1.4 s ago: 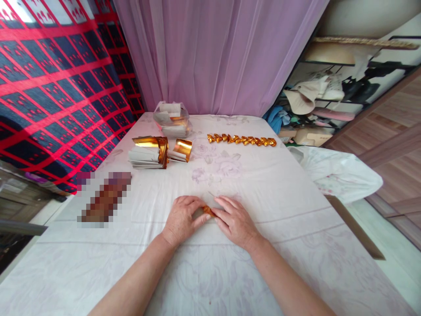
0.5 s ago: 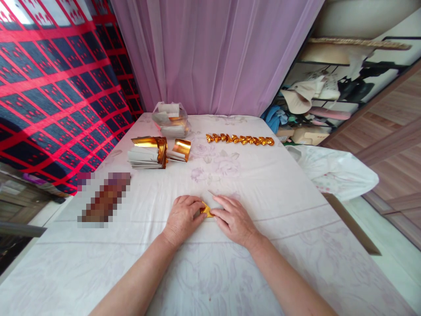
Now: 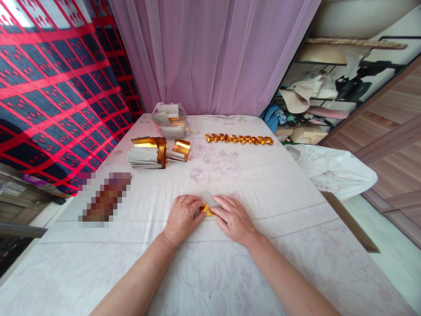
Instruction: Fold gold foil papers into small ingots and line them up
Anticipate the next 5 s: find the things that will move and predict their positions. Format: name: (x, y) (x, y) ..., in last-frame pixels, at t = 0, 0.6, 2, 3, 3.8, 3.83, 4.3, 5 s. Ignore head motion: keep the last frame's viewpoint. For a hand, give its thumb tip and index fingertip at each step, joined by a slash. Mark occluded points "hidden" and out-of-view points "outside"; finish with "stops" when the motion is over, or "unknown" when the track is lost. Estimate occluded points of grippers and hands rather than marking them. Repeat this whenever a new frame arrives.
right hand: (216, 213)/(209, 210) (216, 215)/(209, 212) (213, 214)/(209, 211) (211, 214)/(207, 214) (206, 220)/(206, 218) (206, 220)/(206, 218) (213, 219)/(211, 217) (214, 220)/(213, 222)

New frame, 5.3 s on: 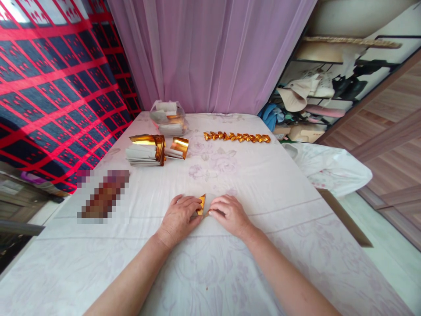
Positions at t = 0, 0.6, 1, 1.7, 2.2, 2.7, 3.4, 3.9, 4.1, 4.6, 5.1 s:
left hand: (200, 215)/(203, 210) (200, 214)/(203, 210) (201, 214)/(203, 211) (202, 214)/(203, 211) (203, 214)/(203, 211) (203, 214)/(203, 211) (202, 214)/(202, 212) (200, 212)/(202, 206) (199, 211)/(199, 209) (198, 218)/(203, 215) (194, 227)/(202, 218)
right hand: (210, 210)/(209, 212) (208, 207)/(209, 209) (207, 206)/(209, 210) (207, 207)/(209, 209) (206, 207)/(209, 208) (206, 209)/(209, 207) (211, 205)/(214, 202) (211, 210)/(209, 209) (211, 211)/(203, 201) (209, 211)/(199, 208) (207, 211)/(201, 208)

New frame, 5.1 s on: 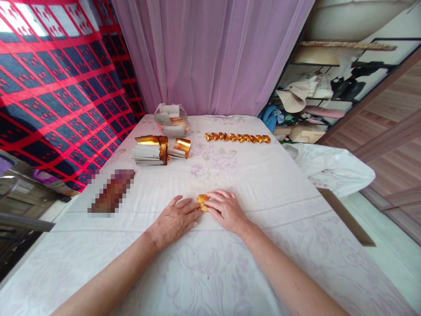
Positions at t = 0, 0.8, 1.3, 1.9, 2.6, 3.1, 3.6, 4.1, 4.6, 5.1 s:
left hand: (196, 222)/(204, 213) (195, 222)/(198, 214) (199, 216)/(199, 209) (202, 208)/(202, 210) (203, 216)/(203, 208) stops
right hand: (209, 208)/(202, 205) (214, 209)/(207, 202) (213, 212)/(204, 201) (229, 225)/(211, 213) (214, 223)/(213, 220) (215, 214)/(213, 216) (222, 219)/(212, 214) (216, 218)/(209, 216) (215, 217)/(212, 220) (216, 211)/(213, 216)

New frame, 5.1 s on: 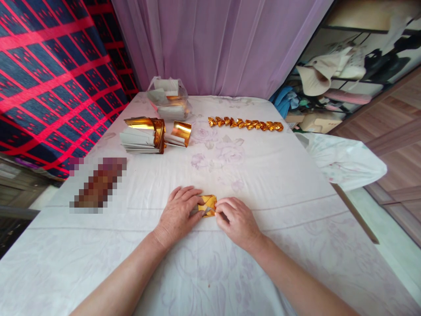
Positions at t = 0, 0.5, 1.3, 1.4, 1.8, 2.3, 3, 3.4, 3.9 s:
right hand: (219, 209)/(216, 215) (219, 209)/(216, 214) (220, 209)/(216, 214) (220, 209)/(216, 214) (219, 209)/(214, 213) (216, 211)/(212, 212) (216, 212)/(211, 214) (210, 213)/(211, 214) (219, 211)/(212, 213)

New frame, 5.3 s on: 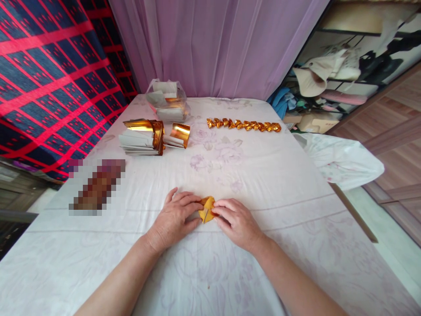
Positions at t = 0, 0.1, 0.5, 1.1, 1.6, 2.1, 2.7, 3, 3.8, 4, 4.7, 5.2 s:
left hand: (197, 218)/(205, 209) (198, 216)/(204, 209) (198, 218)/(204, 210) (208, 218)/(206, 209) (207, 218)/(205, 210) (201, 216)/(204, 211) (201, 213)/(206, 206) (200, 211)/(204, 210) (202, 217)/(203, 209) (202, 215)/(204, 207) (202, 211)/(201, 210) (200, 207)/(197, 209)
right hand: (216, 214)/(210, 213) (216, 214)/(209, 213) (217, 216)/(210, 212) (216, 214)/(214, 217) (215, 215)/(214, 215) (224, 212)/(215, 215) (222, 217)/(213, 215) (220, 216)/(211, 216) (216, 213)/(211, 214) (216, 213)/(210, 214) (216, 212)/(214, 215) (217, 209)/(219, 214)

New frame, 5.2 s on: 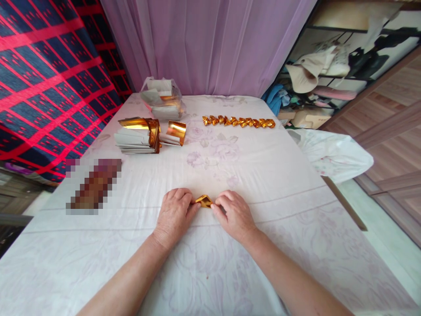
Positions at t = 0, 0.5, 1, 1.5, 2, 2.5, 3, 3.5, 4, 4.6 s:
left hand: (198, 202)/(194, 205) (197, 201)/(192, 205) (195, 200)/(190, 205) (192, 199)/(190, 202) (190, 200)/(190, 203) (189, 200)/(190, 203) (191, 200)/(199, 196) (200, 208)/(204, 203) (203, 198)/(203, 199) (205, 199)/(205, 194)
right hand: (214, 204)/(216, 209) (214, 203)/(217, 208) (214, 202)/(216, 206) (213, 203)/(204, 200) (197, 198)/(206, 198) (207, 191)/(205, 193) (220, 193)/(215, 192) (216, 207)/(211, 205) (213, 205)/(213, 204) (212, 204)/(209, 200)

